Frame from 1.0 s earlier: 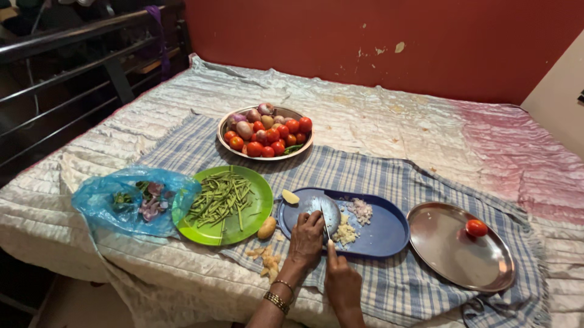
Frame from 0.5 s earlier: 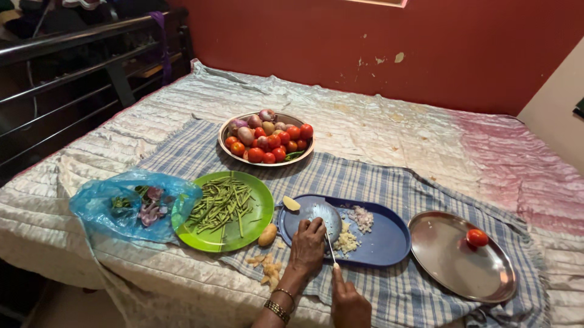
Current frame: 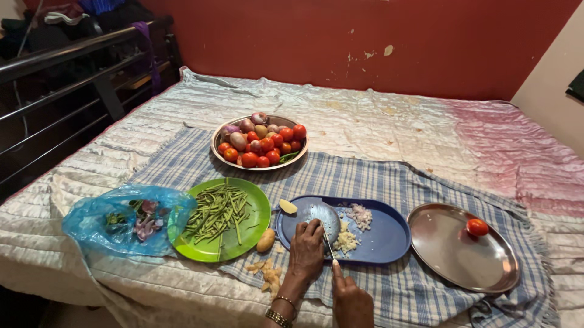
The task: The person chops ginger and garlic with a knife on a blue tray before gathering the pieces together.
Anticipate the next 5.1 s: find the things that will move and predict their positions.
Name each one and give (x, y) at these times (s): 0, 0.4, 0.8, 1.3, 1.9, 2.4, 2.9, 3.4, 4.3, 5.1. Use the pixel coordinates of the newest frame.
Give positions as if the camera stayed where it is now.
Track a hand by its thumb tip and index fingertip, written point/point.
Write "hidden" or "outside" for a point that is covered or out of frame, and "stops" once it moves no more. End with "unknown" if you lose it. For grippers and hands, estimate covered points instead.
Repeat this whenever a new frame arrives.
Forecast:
kitchen knife with dark handle: (334, 259) (334, 257) (331, 254) (337, 252) (338, 252) (347, 246) (336, 251) (326, 255) (326, 256) (340, 249)
left hand: (321, 240)/(322, 228) (322, 240)/(323, 230) (324, 237)/(322, 230) (329, 241)/(321, 226) (312, 232)/(308, 230) (316, 230)/(310, 226) (319, 236)/(311, 227) (311, 234)/(311, 224) (313, 236)/(316, 236) (305, 226)/(289, 217)
right hand: (338, 285)/(336, 262) (340, 283)/(336, 260) (336, 282)/(333, 257) (341, 273)/(343, 256) (343, 271)/(346, 254) (349, 268)/(353, 254) (342, 272)/(346, 255) (335, 279)/(331, 263) (341, 277)/(343, 261) (351, 270)/(355, 258)

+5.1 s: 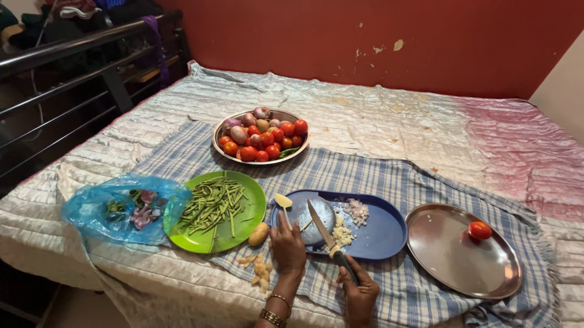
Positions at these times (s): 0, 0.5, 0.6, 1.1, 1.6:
kitchen knife with dark handle: (331, 246) (351, 241) (365, 244) (335, 247) (327, 247)
left hand: (297, 223)/(281, 213) (307, 226)/(300, 221) (310, 232)/(303, 225) (302, 230)/(298, 227) (295, 228)/(295, 226)
right hand: (341, 268)/(347, 256) (354, 270)/(366, 256) (359, 271)/(377, 257) (339, 268)/(346, 256) (330, 269)/(337, 256)

